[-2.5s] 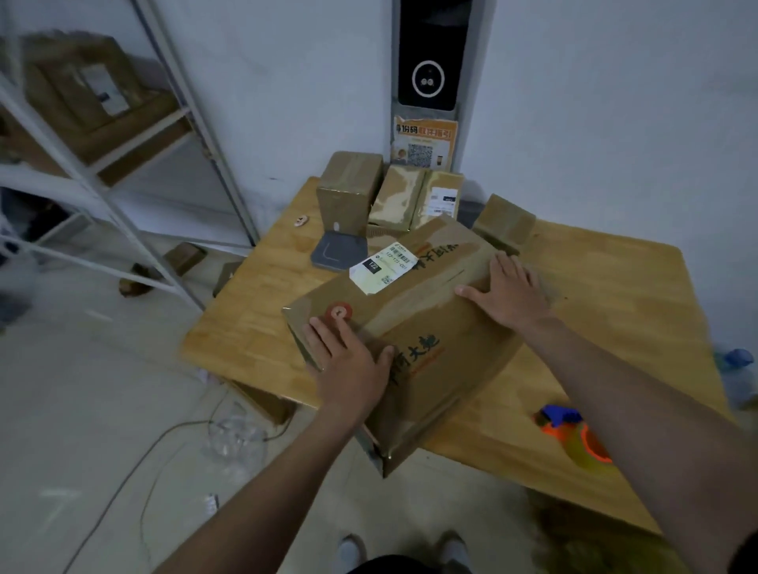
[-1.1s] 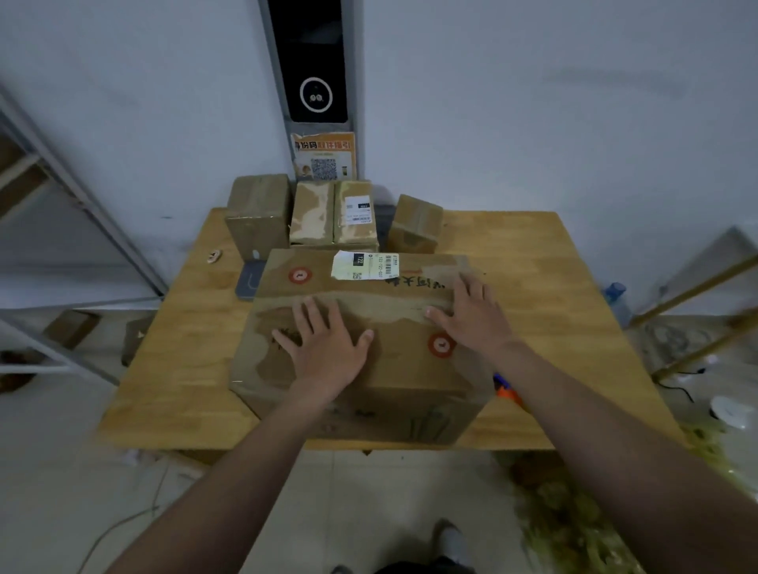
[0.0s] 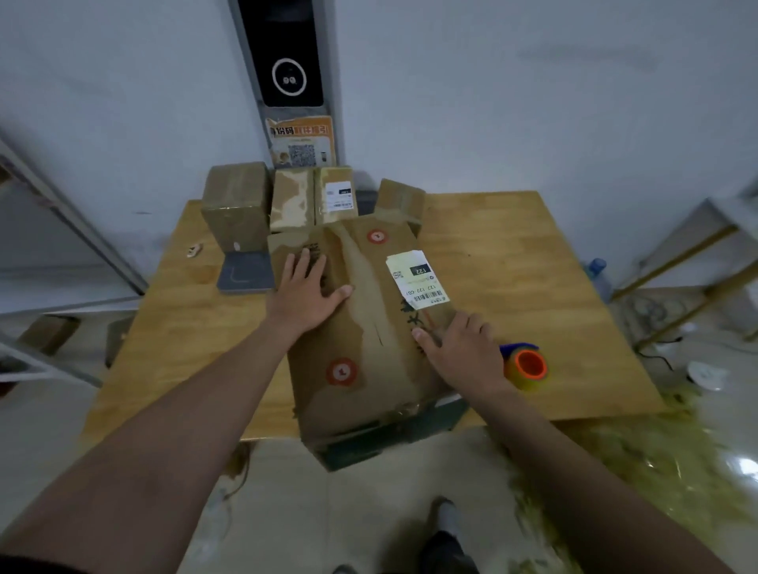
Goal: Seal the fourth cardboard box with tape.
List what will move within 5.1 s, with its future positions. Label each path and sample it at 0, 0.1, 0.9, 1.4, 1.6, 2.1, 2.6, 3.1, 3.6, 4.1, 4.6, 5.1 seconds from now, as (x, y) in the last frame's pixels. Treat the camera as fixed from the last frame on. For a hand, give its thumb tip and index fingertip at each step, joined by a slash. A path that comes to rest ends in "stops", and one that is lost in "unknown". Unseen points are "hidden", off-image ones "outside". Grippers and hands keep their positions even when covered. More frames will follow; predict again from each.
large brown and green cardboard box: (367, 335) (362, 337) (371, 309) (356, 307) (346, 303) (341, 300) (368, 327) stops
blue and orange tape dispenser: (522, 362) (522, 362) (522, 362) (533, 344) (537, 341) (529, 347) (560, 270) (514, 329) (452, 361) (485, 399) (416, 453) (361, 450)
left hand: (350, 284)/(320, 255) (340, 297)/(308, 264) (345, 302)/(298, 289) (442, 294)/(429, 267) (470, 287)/(456, 262) (466, 287)/(456, 267) (434, 280)/(428, 267) (365, 231)/(375, 256) (320, 233)/(318, 282) (270, 296)/(260, 342) (254, 355)/(247, 393) (250, 374)/(247, 405)
right hand: (417, 330)/(460, 323) (410, 339)/(455, 330) (404, 303)/(444, 299) (526, 338)/(524, 328) (539, 348)/(535, 339) (535, 362)/(528, 351) (546, 298)/(531, 260) (496, 265)/(479, 209) (491, 272)/(472, 202) (527, 335)/(503, 268) (460, 368)/(453, 322) (414, 383)/(412, 333)

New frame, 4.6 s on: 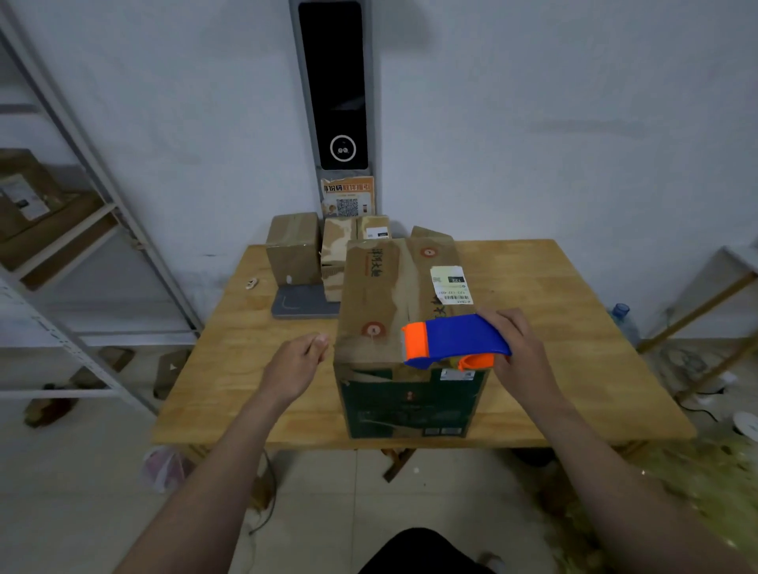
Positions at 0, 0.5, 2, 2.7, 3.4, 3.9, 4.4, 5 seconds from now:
blue and orange tape dispenser: (456, 341) (424, 350) (423, 351) (423, 348) (460, 335) (460, 338) (467, 343) (510, 345)
left hand: (323, 333)/(316, 360) (313, 356)/(310, 380) (365, 362)/(341, 323) (389, 379)/(369, 315) (394, 368)/(372, 315) (391, 329)/(374, 310) (394, 332)/(374, 309) (391, 332)/(391, 311)
right hand: (486, 349)/(479, 306) (448, 364)/(445, 319) (453, 368)/(445, 320) (450, 365)/(441, 315) (479, 356)/(469, 307) (476, 363)/(469, 309) (483, 370)/(471, 314) (532, 371)/(517, 321)

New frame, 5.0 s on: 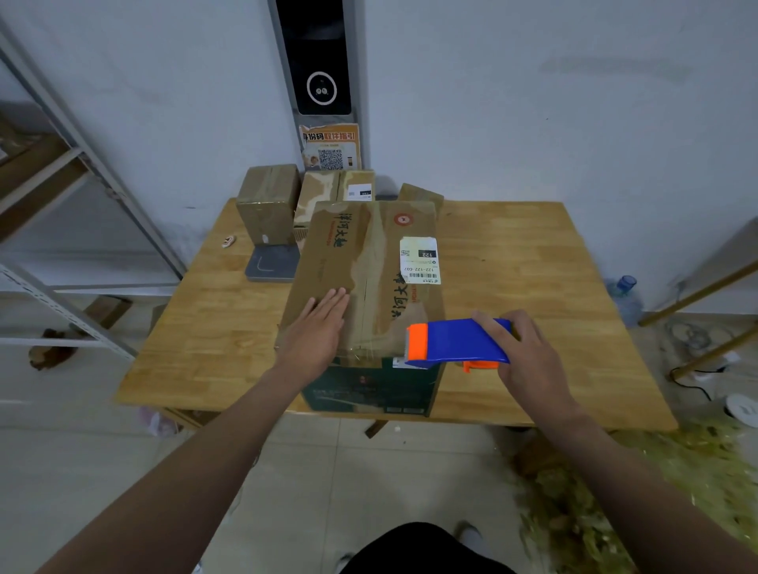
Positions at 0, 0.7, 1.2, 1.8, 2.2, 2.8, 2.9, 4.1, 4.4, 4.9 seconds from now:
large brown and green cardboard box: (365, 304) (368, 303) (369, 300) (368, 298) (372, 297) (381, 305) stops
blue and orange tape dispenser: (459, 343) (462, 346) (461, 346) (479, 346) (504, 342) (503, 340) (505, 341) (521, 343) (523, 336) (537, 341)
left hand: (339, 316)/(343, 290) (374, 331)/(372, 294) (402, 321)/(379, 311) (403, 315)/(391, 291) (398, 317)/(394, 293) (439, 316)/(418, 305) (439, 316)/(418, 295) stops
right hand: (490, 367)/(477, 313) (489, 369)/(481, 315) (486, 368)/(485, 316) (510, 361)/(500, 315) (538, 358)/(522, 311) (536, 358)/(518, 309) (535, 357)/(518, 309) (556, 346)/(529, 307) (553, 330)/(525, 299) (567, 353)/(550, 311)

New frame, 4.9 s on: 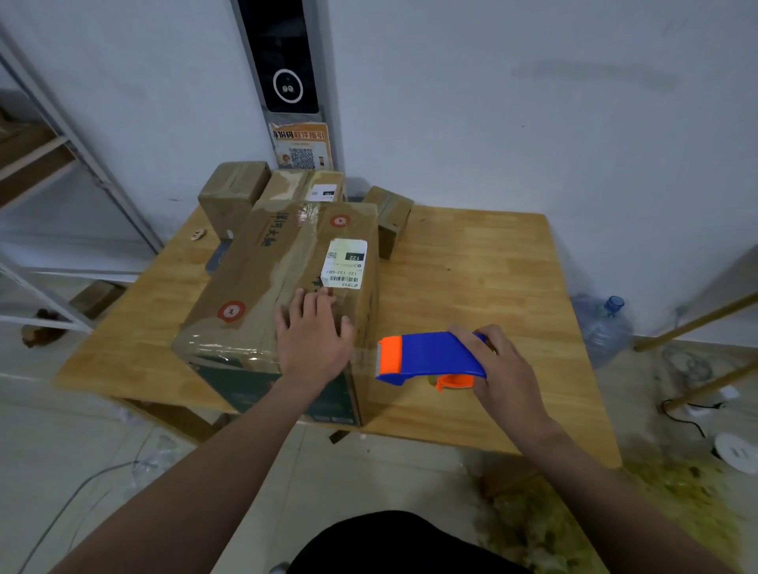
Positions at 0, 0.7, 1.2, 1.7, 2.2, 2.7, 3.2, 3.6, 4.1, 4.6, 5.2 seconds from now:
large brown and green cardboard box: (284, 308) (285, 307) (283, 309) (284, 305) (288, 292) (279, 299) (273, 296) (268, 299) (275, 303) (264, 300) (263, 306)
blue and orange tape dispenser: (431, 357) (435, 361) (432, 356) (455, 377) (454, 383) (435, 383) stops
left hand: (344, 318)/(329, 301) (343, 316)/(329, 300) (339, 317)/(328, 302) (346, 318)/(328, 303) (341, 302)/(328, 298) (275, 314)/(270, 287) (249, 307)/(254, 289) (220, 306)/(216, 283) (203, 305)/(213, 303) (243, 307)/(245, 282) (228, 360)/(245, 292)
right hand: (469, 374)/(450, 326) (474, 377)/(458, 329) (474, 363)/(448, 322) (499, 375)/(470, 347) (455, 394)/(463, 388) (403, 310)/(414, 299) (263, 307)/(287, 282) (312, 315)/(337, 289) (345, 318)/(352, 312) (248, 306)/(278, 281) (222, 349)/(266, 295)

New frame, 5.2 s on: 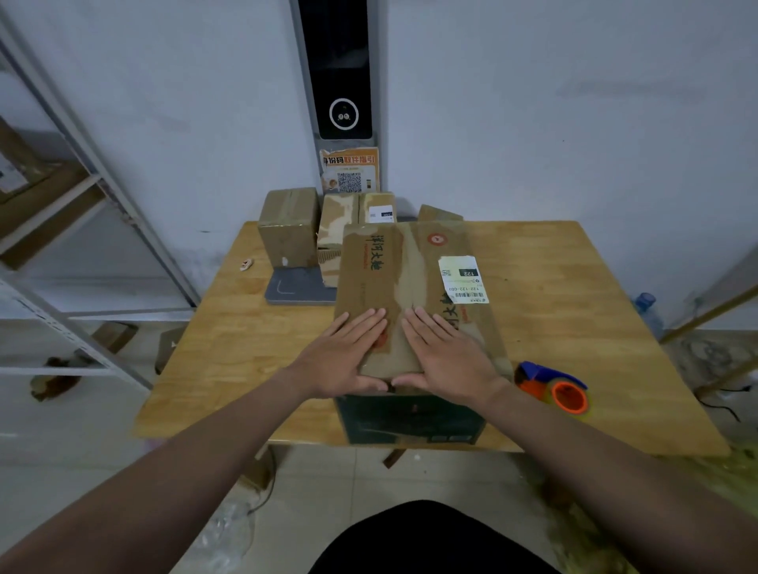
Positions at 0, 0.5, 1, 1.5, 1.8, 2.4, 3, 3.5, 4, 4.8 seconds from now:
large brown and green cardboard box: (415, 328) (411, 332) (413, 332) (422, 328) (419, 323) (414, 334) (431, 346) (566, 241) (603, 205) (551, 181)
left hand: (391, 386)/(386, 317) (342, 412)/(352, 328) (358, 390)/(365, 324) (405, 358)/(395, 318) (361, 337)/(340, 315) (382, 380)/(348, 344) (393, 396)/(356, 332) (513, 287)/(484, 223) (574, 238)/(542, 198) (534, 218)/(500, 191)
right hand: (391, 375)/(409, 318) (417, 379)/(430, 326) (417, 380)/(431, 326) (466, 356)/(465, 318) (482, 338)/(487, 309) (465, 363)/(479, 336) (481, 382)/(508, 322) (611, 291)/(658, 245) (640, 241)/(663, 210) (579, 215)/(594, 190)

